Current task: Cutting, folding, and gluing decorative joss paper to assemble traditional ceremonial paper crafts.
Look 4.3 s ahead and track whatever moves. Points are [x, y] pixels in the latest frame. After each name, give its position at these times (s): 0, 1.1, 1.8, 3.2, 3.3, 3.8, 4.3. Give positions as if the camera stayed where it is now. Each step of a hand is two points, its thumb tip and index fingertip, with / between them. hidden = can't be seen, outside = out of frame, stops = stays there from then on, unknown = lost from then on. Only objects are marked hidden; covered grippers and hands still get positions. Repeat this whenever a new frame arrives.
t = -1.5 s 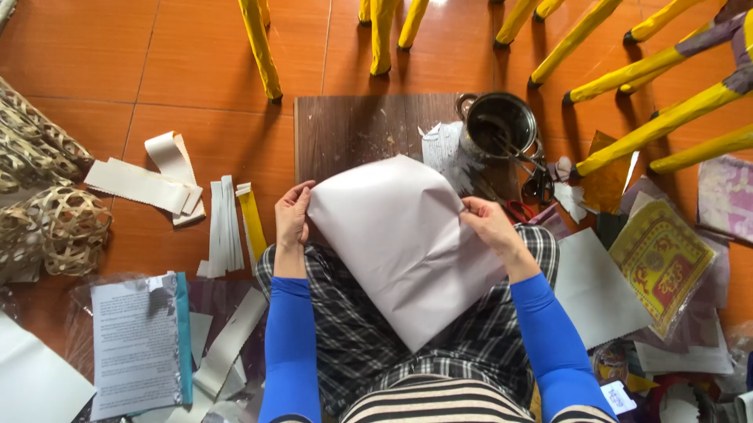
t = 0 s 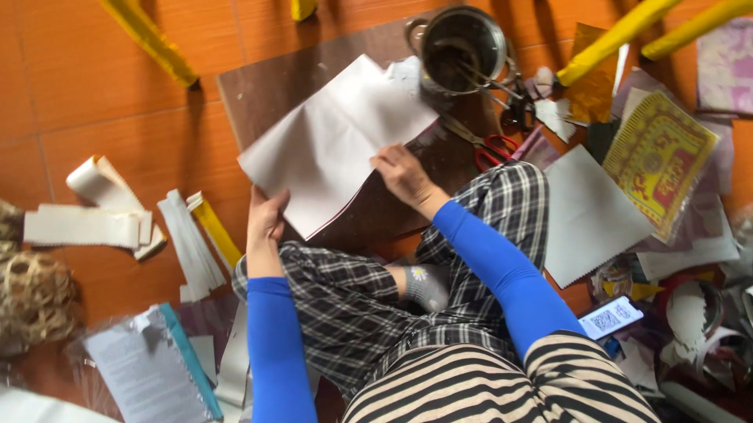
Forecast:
large pale paper sheets with red underside: [329, 143] [336, 154] [332, 152] [266, 147] [261, 140] [200, 175] [132, 259]
packet of yellow and red decorative paper: [659, 162] [659, 162] [659, 162] [681, 165] [729, 165] [488, 146] [388, 171]
small purple patterned paper: [535, 148] [557, 155] [577, 142] [559, 134] stops
left hand: [289, 192]/[270, 171] [279, 194]/[274, 185] [280, 192]/[272, 179] [217, 191]/[221, 180] [217, 194]/[222, 184] [208, 219]/[173, 206] [212, 294]/[138, 289]
right hand: [379, 162]/[373, 158] [514, 164]/[523, 164] [565, 149]/[561, 151] [715, 197]/[719, 188] [751, 185]/outside [599, 127]/[596, 109] [414, 137]/[411, 106]

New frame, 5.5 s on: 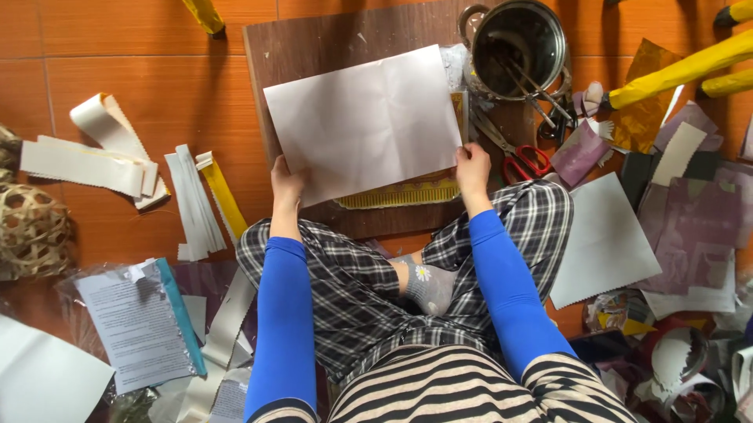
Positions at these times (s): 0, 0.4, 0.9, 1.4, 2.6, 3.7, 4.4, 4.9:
large pale paper sheets with red underside: [362, 123] [363, 127] [364, 134] [383, 129] [387, 122] [385, 120] [387, 140] [391, 153]
black-handled pinking shears: [555, 120] [555, 120] [557, 95] [579, 166] [371, 223] [363, 225] [350, 219] [341, 210]
left hand: [307, 168]/[297, 152] [309, 177]/[296, 159] [308, 184]/[301, 169] [321, 179]/[312, 165] [336, 186]/[309, 150] [335, 178]/[306, 145] stops
right hand: [457, 146]/[453, 154] [416, 179]/[413, 158] [547, 120]/[562, 92] [584, 164]/[592, 146] [367, 229]/[365, 234] [358, 240]/[360, 238] [347, 222]/[348, 227] [339, 213]/[339, 217]

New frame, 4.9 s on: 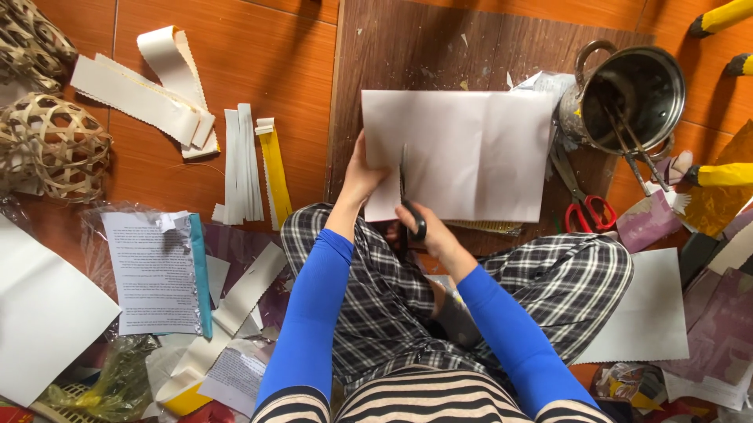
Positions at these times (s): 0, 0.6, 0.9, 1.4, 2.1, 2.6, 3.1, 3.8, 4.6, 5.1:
large pale paper sheets with red underside: [456, 155] [460, 159] [459, 158] [471, 157] [457, 150] [468, 137] [470, 125] [138, 286] [147, 300] [147, 300]
bunch of pale pink and red paper strips: hidden hidden hidden [381, 153] [354, 157] [354, 157] [354, 157] [354, 157] [371, 133] [373, 141]
black-handled pinking shears: [406, 206] [407, 178] [407, 167] [405, 158] [460, 199] [460, 194] [483, 220] [487, 197] [475, 179] [475, 182]
left hand: [387, 168]/[368, 123] [393, 171]/[374, 129] [396, 167]/[378, 131] [393, 171]/[379, 133] [402, 174]/[388, 165] [414, 160]/[372, 145] [420, 167]/[420, 149] [163, 333]/[140, 354] [350, 95]/[353, 62] [356, 92]/[353, 79]
right hand: [395, 206]/[391, 208] [392, 182]/[394, 186] [393, 169]/[396, 172] [387, 158]/[399, 157] [449, 221]/[466, 200] [449, 213]/[461, 188] [462, 220]/[479, 205] [470, 191]/[482, 186] [460, 198]/[482, 176] [459, 201]/[481, 179]

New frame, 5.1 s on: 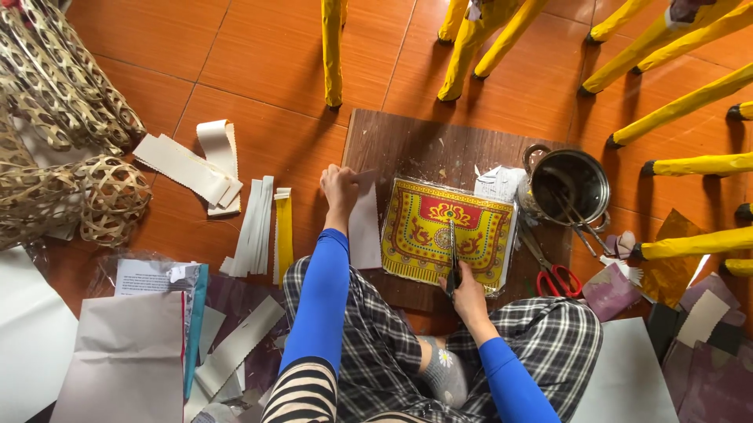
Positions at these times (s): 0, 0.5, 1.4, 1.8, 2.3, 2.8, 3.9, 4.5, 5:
bunch of pale pink and red paper strips: [365, 221] [389, 284] [396, 304] [345, 276] [347, 278] [348, 278] [363, 297] [349, 337] [329, 359]
black-handled pinking shears: [453, 262] [451, 250] [508, 267] [419, 381] [416, 382] [415, 363] [407, 349] [393, 351] [376, 356]
left hand: [353, 181]/[352, 171] [367, 245]/[376, 199] [397, 329]/[421, 323] [353, 282]/[378, 265] [353, 284]/[385, 280] [358, 288]/[382, 272] [387, 322]/[380, 302] [363, 318]/[345, 285] [339, 325]/[325, 295]
right hand: [440, 278]/[459, 260] [432, 273]/[450, 233] [476, 291]/[497, 256] outside/[407, 356] outside/[403, 350] [401, 395]/[406, 341] [391, 383]/[392, 327] [389, 393]/[388, 335] [365, 397]/[363, 338]

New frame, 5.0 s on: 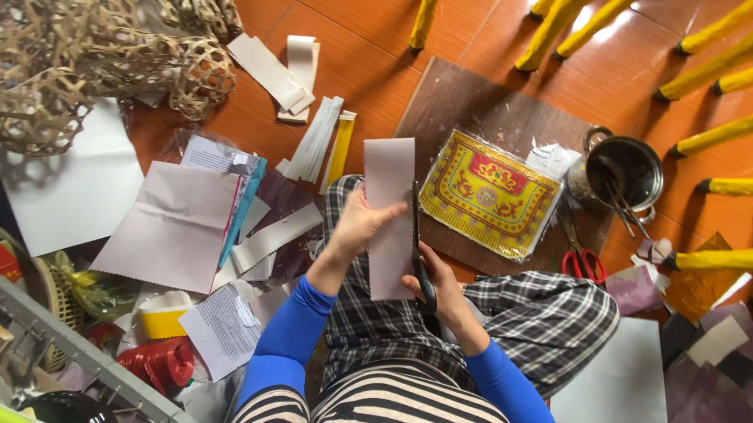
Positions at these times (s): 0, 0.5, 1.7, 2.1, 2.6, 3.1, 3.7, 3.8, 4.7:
bunch of pale pink and red paper strips: [391, 219] [332, 237] [285, 287] [281, 250] [285, 253] [304, 254] [318, 249] [313, 256] [355, 251]
black-handled pinking shears: [419, 255] [360, 246] [304, 265] [326, 286] [338, 282] [346, 292] [353, 287] [357, 282] [421, 268]
left hand: [404, 202]/[398, 177] [335, 195]/[324, 178] [258, 237]/[259, 232] [257, 233]/[266, 224] [270, 229]/[278, 222] [301, 241]/[294, 248] [306, 225]/[304, 237] [312, 229]/[313, 237] [354, 222]/[356, 231]
right hand: [401, 281]/[410, 241] [348, 276]/[349, 231] [304, 296]/[304, 261] [343, 321]/[328, 279] [351, 318]/[340, 276] [377, 316]/[338, 290] [399, 307]/[347, 285] [404, 305]/[348, 284] [432, 289]/[406, 264]

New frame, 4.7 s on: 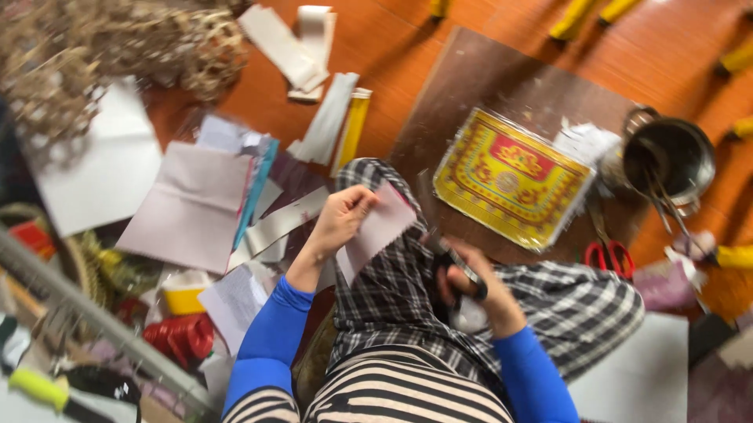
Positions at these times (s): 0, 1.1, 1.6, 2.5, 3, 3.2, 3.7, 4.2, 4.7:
bunch of pale pink and red paper strips: [376, 230] [492, 220] [493, 216] [499, 211] [496, 219] [496, 221] [495, 225] [498, 192] [485, 213]
black-handled pinking shears: [445, 253] [573, 233] stops
left hand: [376, 200]/[378, 209] [481, 208]/[484, 207] [482, 210]/[478, 201] [489, 207]/[488, 179] [484, 209]/[480, 212] [480, 202]/[480, 205] [484, 209]/[485, 207] [487, 202]/[480, 177] [480, 195]/[478, 190]
right hand: [455, 275]/[430, 246] [502, 221]/[499, 218] [515, 225]/[512, 231] [503, 220]/[506, 225] [518, 218]/[519, 221] [527, 222]/[529, 225] [513, 220]/[517, 215] [485, 218]/[525, 200] [492, 227]/[509, 203]

